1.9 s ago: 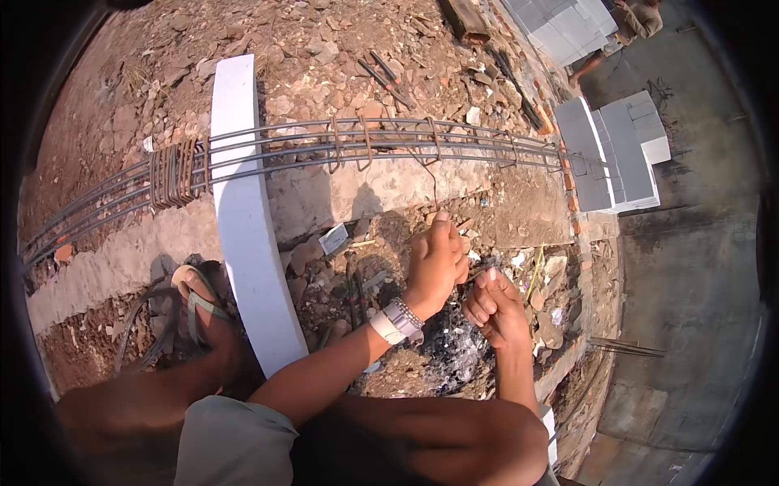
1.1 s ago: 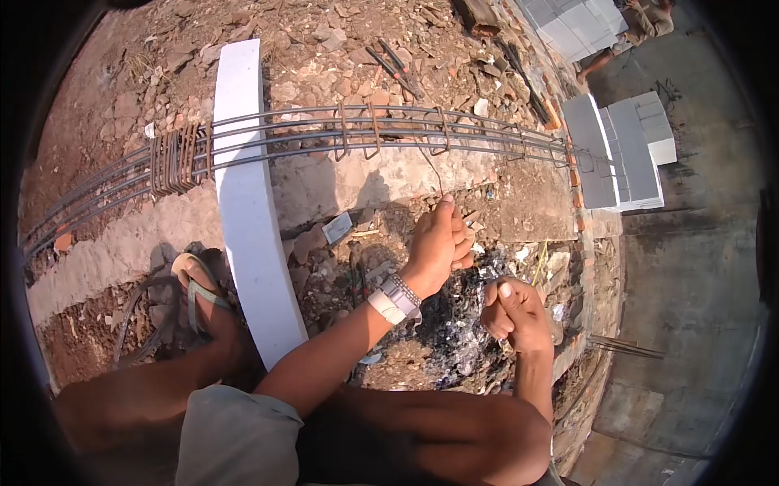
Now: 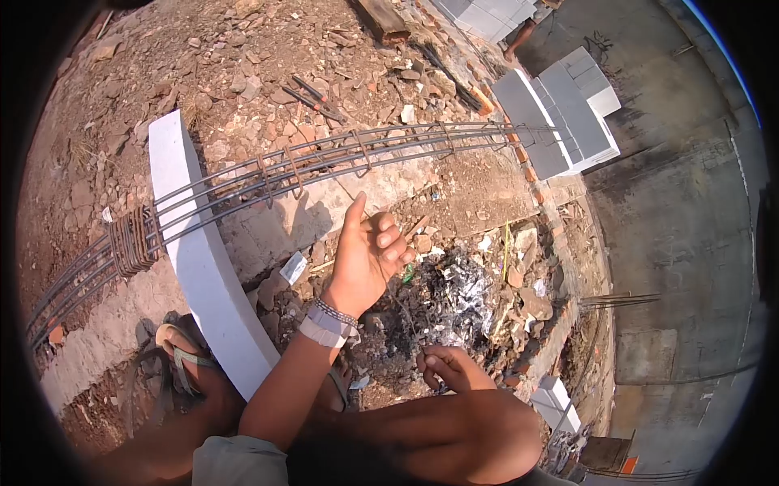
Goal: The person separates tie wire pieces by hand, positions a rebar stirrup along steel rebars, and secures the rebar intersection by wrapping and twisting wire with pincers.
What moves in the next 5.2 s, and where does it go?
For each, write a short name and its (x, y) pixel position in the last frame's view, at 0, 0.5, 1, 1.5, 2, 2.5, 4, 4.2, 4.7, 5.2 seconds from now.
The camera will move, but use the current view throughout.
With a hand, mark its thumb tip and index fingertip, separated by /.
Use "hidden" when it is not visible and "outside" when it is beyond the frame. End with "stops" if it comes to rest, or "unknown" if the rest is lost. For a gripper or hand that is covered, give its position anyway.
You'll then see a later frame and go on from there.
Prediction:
thin tie wire piece: (383, 267) (378, 258) (428, 223) (414, 226) (397, 226) (422, 238) (477, 178) (506, 188) (242, 189) (198, 175)
rusty rectangular rebar stirrup: (265, 181) (265, 181) (265, 181) (252, 181) (219, 195) (284, 181) (247, 186) (247, 186) hidden hidden
long steel rebar cage: (250, 185) (250, 185) (250, 185) (250, 185) (250, 185) (250, 185) (250, 185) (250, 185) (250, 185) (227, 209)
left hand: (361, 195)/(379, 228) (359, 218)/(379, 251) (419, 304)/(400, 290) (262, 204)/(252, 155) (231, 225)/(213, 161) (292, 196)/(286, 139) (255, 220)/(235, 146) (180, 238)/(170, 151) (211, 224)/(200, 167) (193, 224)/(177, 177)
right hand: (427, 366)/(419, 374) (390, 444)/(358, 390) (438, 193)/(416, 185) (426, 215)/(417, 206) (400, 217)/(392, 215) (425, 224)/(414, 223) (497, 166)/(480, 163) (517, 177)/(499, 183) (231, 206)/(248, 188) (220, 225)/(194, 168)

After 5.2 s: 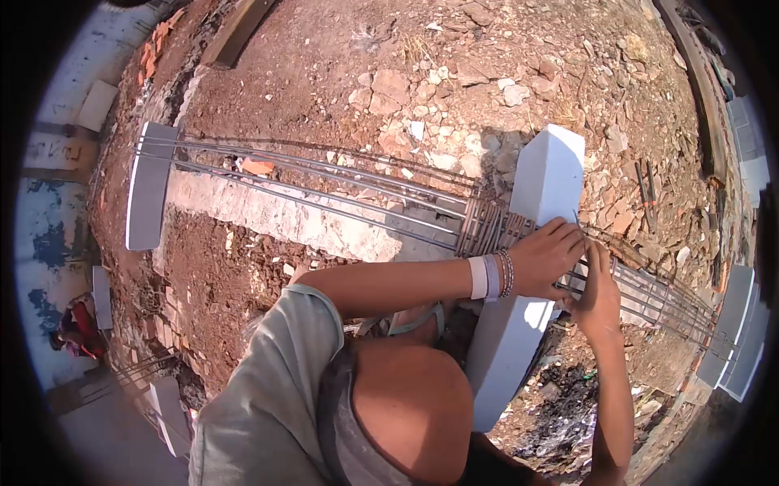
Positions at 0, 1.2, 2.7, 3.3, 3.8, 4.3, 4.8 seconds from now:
thin tie wire piece: (587, 243) hidden (595, 237) (595, 241) (587, 241) (578, 250) (724, 298)
rusty rectangular rebar stirrup: hidden hidden (571, 265) (551, 256) (520, 245) (518, 254) (514, 253)
long steel rebar cage: (560, 255) (531, 222) (562, 254) (557, 256) (546, 252) (536, 255) (550, 258)
left hand: (569, 296)/(583, 243) (571, 288)/(584, 245) (569, 288)/(594, 239) (552, 280)/(577, 230) (519, 275)/(537, 217) (516, 275)/(542, 232) (508, 280)/(535, 223)
right hand: (571, 295)/(593, 240) (593, 248)/(595, 237) (591, 291)/(606, 256) (596, 294)/(608, 254) (589, 294)/(601, 253) (577, 296)/(593, 255) (722, 303)/(699, 293)

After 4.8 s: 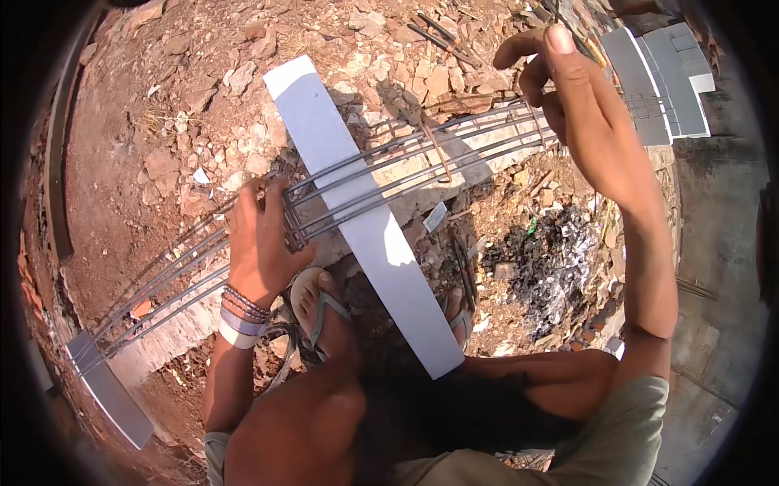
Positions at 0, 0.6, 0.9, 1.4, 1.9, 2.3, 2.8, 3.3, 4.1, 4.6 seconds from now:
thin tie wire piece: (555, 36) (560, 227) (504, 236) (471, 205) (468, 193) (464, 177) (453, 173) (459, 177) (450, 176) (441, 172)
long steel rebar cage: (365, 179) (379, 161) stops
left hand: (309, 245)/(280, 180) (309, 243)/(284, 179) (327, 233)/(311, 151) (411, 216)/(410, 174) (414, 209)/(417, 181) (412, 200)/(412, 183) (455, 178)/(462, 147) (459, 187)/(445, 186) (442, 191)/(442, 177) (426, 186)/(417, 183)
right hand: (551, 40)/(516, 67) (566, 213)/(547, 241) (510, 236)/(499, 225) (475, 210)/(465, 197) (471, 198)/(459, 188) (468, 179)/(453, 172) (459, 177)/(450, 182) (451, 173)/(443, 166) (446, 174)/(441, 175) (442, 172)/(436, 167)

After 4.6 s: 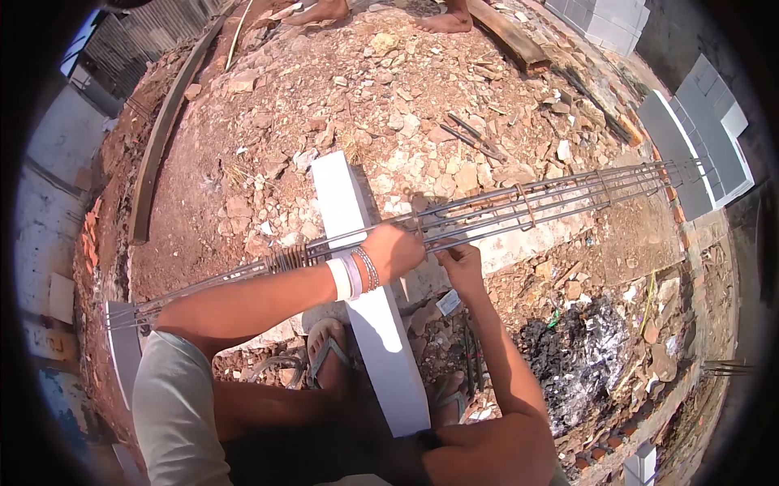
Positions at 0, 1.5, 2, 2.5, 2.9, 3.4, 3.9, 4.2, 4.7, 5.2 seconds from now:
thin tie wire piece: (431, 250) (453, 256) (448, 255) (439, 252) hidden hidden hidden (447, 244) (444, 242) (439, 242)
rusty rectangular rebar stirrup: (421, 233) hidden (441, 236) (426, 238) hidden hidden hidden (423, 235) stops
left hand: (409, 258)/(403, 255) (456, 260)/(455, 270) (432, 279)/(433, 273) (409, 277)/(413, 271) (429, 277)/(428, 247) (407, 264)/(404, 250) (389, 268)/(385, 250) (401, 276)/(386, 259) (404, 243)/(385, 251) (417, 245)/(408, 245)
right hand: (437, 252)/(434, 248) (451, 251)/(446, 254) (448, 251)/(441, 257) (444, 251)/(438, 244) (450, 244)/(445, 240) (446, 246)/(445, 244) (447, 245)/(444, 238) (448, 248)/(444, 237) (447, 251)/(447, 237) (441, 241)/(436, 232)

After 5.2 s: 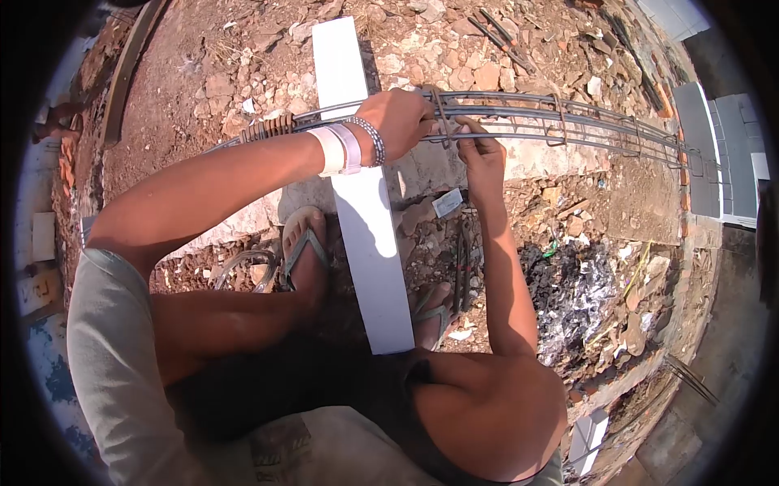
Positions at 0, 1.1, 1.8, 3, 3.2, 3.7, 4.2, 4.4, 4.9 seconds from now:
steel pincers with orange-marked handles: (502, 40) (502, 40) (502, 40) (495, 38) (490, 43) (401, 58) (146, 207) (161, 288) (212, 373)
left hand: (434, 127)/(421, 125) (430, 124)/(443, 119) (439, 123)/(443, 119) (441, 135)/(439, 126) (453, 143)/(452, 131) (446, 137)/(447, 113) (175, 227)/(157, 204) (175, 299)/(181, 294) (191, 373)/(207, 365)
right hand: (461, 129)/(455, 119) (445, 141)/(450, 138) (442, 144)/(450, 149) (508, 56)/(504, 51) (491, 46)/(495, 37) outside (124, 180)/(146, 146) (183, 224)/(183, 184) (216, 201)/(228, 198)

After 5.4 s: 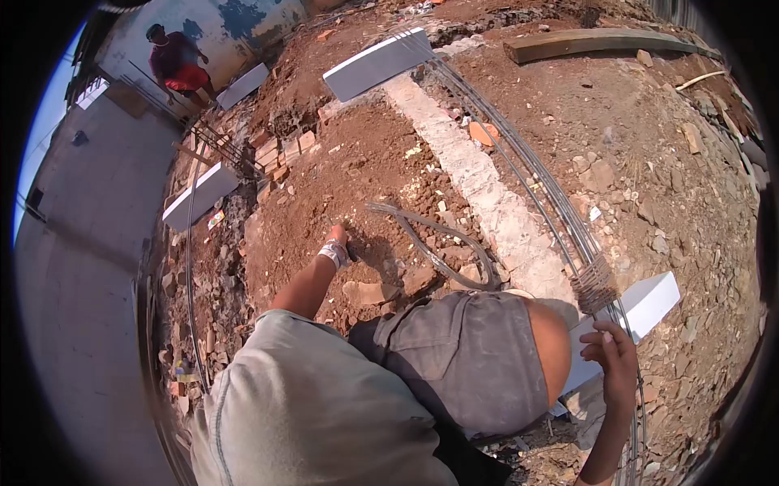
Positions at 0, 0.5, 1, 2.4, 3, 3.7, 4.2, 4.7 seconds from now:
thin tie wire piece: hidden (625, 413) (625, 413) (625, 417) (625, 428) (621, 442) (618, 451) (605, 435)
rusty rectangular rebar stirrup: hidden (629, 392) (629, 392) (630, 409) (631, 414) (633, 420) stops
long steel rebar cage: (623, 340) (623, 340) (623, 340) (623, 340) (623, 340) (627, 396) (640, 412) (640, 412)
left hand: (341, 225)/(348, 234) (403, 196)/(386, 181) (632, 377)/(649, 374) (622, 406)/(625, 407) (626, 406)/(624, 410) (617, 406)/(617, 413) (594, 416)/(598, 410) (581, 423)/(595, 418)
right hand: (609, 332)/(596, 325) (693, 370)/(688, 360) (598, 430)/(609, 431) (613, 408)/(618, 400) (606, 419)/(603, 419) (646, 416)/(647, 417) (597, 465)/(597, 464) (609, 443)/(593, 417)

